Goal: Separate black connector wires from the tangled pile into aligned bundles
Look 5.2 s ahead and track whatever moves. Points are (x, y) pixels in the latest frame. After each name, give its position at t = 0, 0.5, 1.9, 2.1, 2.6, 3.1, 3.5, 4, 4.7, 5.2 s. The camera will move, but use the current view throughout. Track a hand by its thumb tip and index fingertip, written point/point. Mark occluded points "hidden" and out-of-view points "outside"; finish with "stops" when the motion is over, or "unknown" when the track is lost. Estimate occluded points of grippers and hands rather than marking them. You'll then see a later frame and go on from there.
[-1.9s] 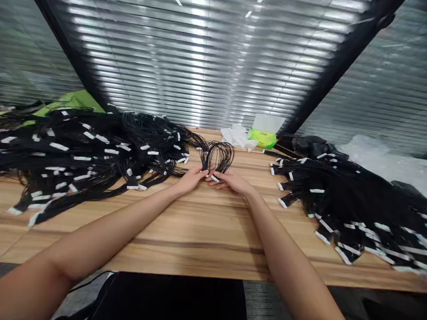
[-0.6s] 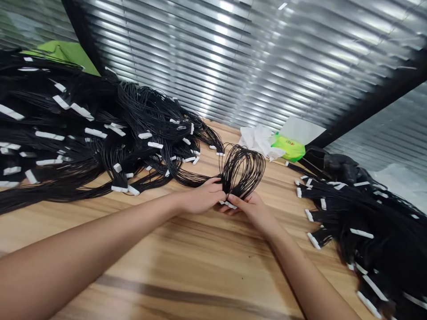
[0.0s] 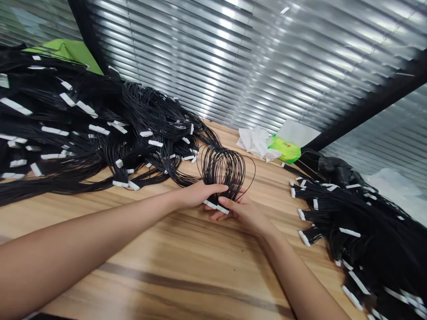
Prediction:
looped black wire harness with white connectors: (223, 176) (215, 168) (237, 159) (237, 159) (238, 159) (240, 158) (247, 157) (246, 157) (240, 158) (240, 158)
left hand: (233, 188)/(232, 205) (225, 173)/(233, 177) (225, 170)/(221, 172) (225, 171)/(221, 176) (226, 175)/(224, 177) (213, 161)/(210, 166) (203, 151)/(206, 162) (214, 170)/(223, 155) (227, 173)/(224, 176) (223, 170)/(220, 172)
right hand: (218, 199)/(210, 200) (216, 196)/(211, 193) (235, 181)/(233, 183) (235, 181)/(232, 182) (235, 181)/(233, 182) (237, 181)/(234, 183) (244, 181)/(240, 183) (243, 180)/(238, 182) (237, 181)/(233, 184) (238, 181)/(234, 183)

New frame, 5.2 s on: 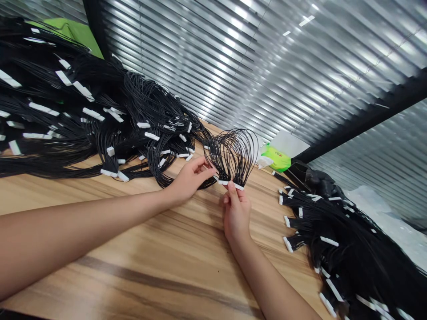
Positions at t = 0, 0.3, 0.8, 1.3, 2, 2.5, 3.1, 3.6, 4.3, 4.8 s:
looped black wire harness with white connectors: (234, 159) (238, 159) (240, 160) (223, 160) (227, 160) (229, 159) (231, 160) (238, 161) (234, 162) (232, 162)
left hand: (217, 169)/(214, 171) (214, 160)/(209, 166) (193, 149)/(192, 152) (203, 148)/(199, 148) (210, 154)/(214, 152) (210, 161)/(213, 159) (202, 157)/(203, 145) (214, 172)/(216, 171) (218, 174)/(219, 172) (216, 175)/(221, 175)
right hand: (230, 181)/(227, 184) (233, 181)/(230, 182) (237, 181)/(234, 184) (225, 187)/(222, 194) (229, 189)/(226, 197) (228, 184)/(224, 187) (230, 183)/(226, 185) stops

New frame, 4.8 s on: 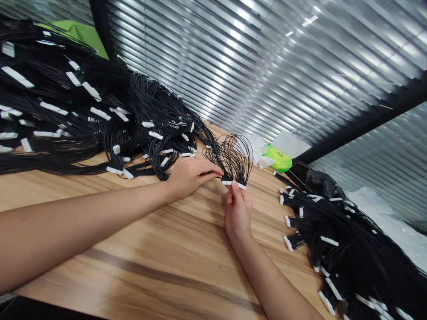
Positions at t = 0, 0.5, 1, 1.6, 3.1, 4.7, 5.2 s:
looped black wire harness with white connectors: (234, 161) (231, 161) (231, 161) (231, 162) (235, 160) (222, 161) (215, 162)
left hand: (218, 173)/(222, 174) (220, 175)/(221, 175) (221, 175)/(223, 176) (219, 176)/(218, 175) (212, 164)/(217, 150) (224, 174)/(219, 180) (223, 178)/(216, 181)
right hand: (234, 180)/(230, 183) (234, 180)/(230, 182) (234, 181)/(231, 183) (232, 181)/(229, 185) (237, 184)/(231, 196) (231, 184)/(226, 191) (221, 185)/(218, 195)

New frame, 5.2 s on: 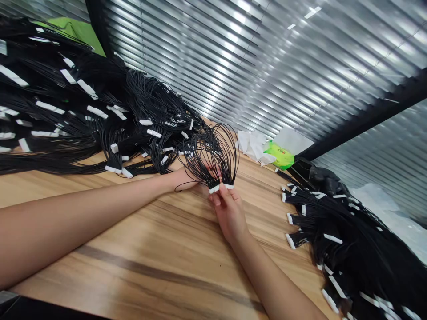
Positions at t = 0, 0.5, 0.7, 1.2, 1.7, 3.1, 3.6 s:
looped black wire harness with white connectors: (215, 159) (215, 159) (218, 159) (237, 159) (240, 158) (243, 156) (235, 154)
left hand: (223, 175)/(216, 179) (223, 174)/(216, 176) (225, 171)/(220, 176) (213, 160)/(212, 171) (218, 171)/(220, 172) (209, 152)/(205, 161) (205, 159)/(208, 144)
right hand: (221, 183)/(218, 193) (222, 183)/(219, 195) (224, 182)/(221, 190) (236, 179)/(232, 181) (238, 179)/(233, 182) (240, 178)/(236, 182) (238, 180)/(232, 184)

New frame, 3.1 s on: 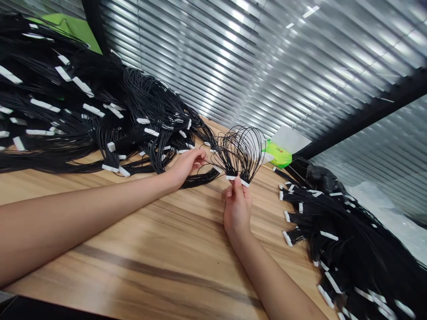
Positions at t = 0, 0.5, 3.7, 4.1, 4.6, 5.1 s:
looped black wire harness with white connectors: (240, 155) (233, 153) (218, 156) (240, 155) stops
left hand: (206, 151)/(203, 159) (203, 158)/(206, 143) (224, 169)/(221, 163) (216, 162)/(211, 176) (218, 169)/(220, 168) (218, 170)/(221, 169)
right hand: (237, 177)/(234, 180) (236, 178)/(230, 182) (223, 180)/(218, 182) (235, 177)/(232, 178) stops

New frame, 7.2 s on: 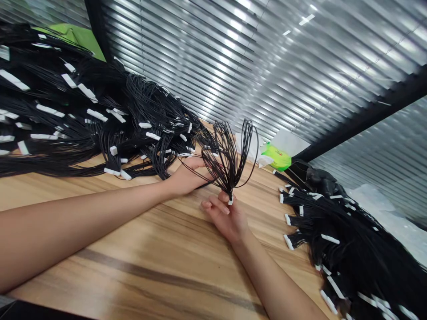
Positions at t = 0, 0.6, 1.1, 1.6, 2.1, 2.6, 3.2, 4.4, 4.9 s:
looped black wire harness with white connectors: (228, 160) (212, 170) (225, 158) (220, 158) (221, 157) (220, 158) (231, 155) (210, 161) (212, 162)
left hand: (221, 169)/(220, 172) (207, 156)/(213, 160) (209, 154)/(206, 148) (207, 155)/(204, 153) (210, 155)/(210, 150) (207, 150)/(207, 148) (214, 162)/(216, 152) (214, 172)/(207, 167) (217, 172)/(217, 177)
right hand: (230, 189)/(225, 200) (223, 194)/(220, 205) (229, 182)/(226, 188) (227, 182)/(225, 187) (227, 180)/(226, 185) (229, 181)/(229, 188) (234, 180)/(234, 182) (219, 185)/(215, 195) (221, 183)/(217, 192)

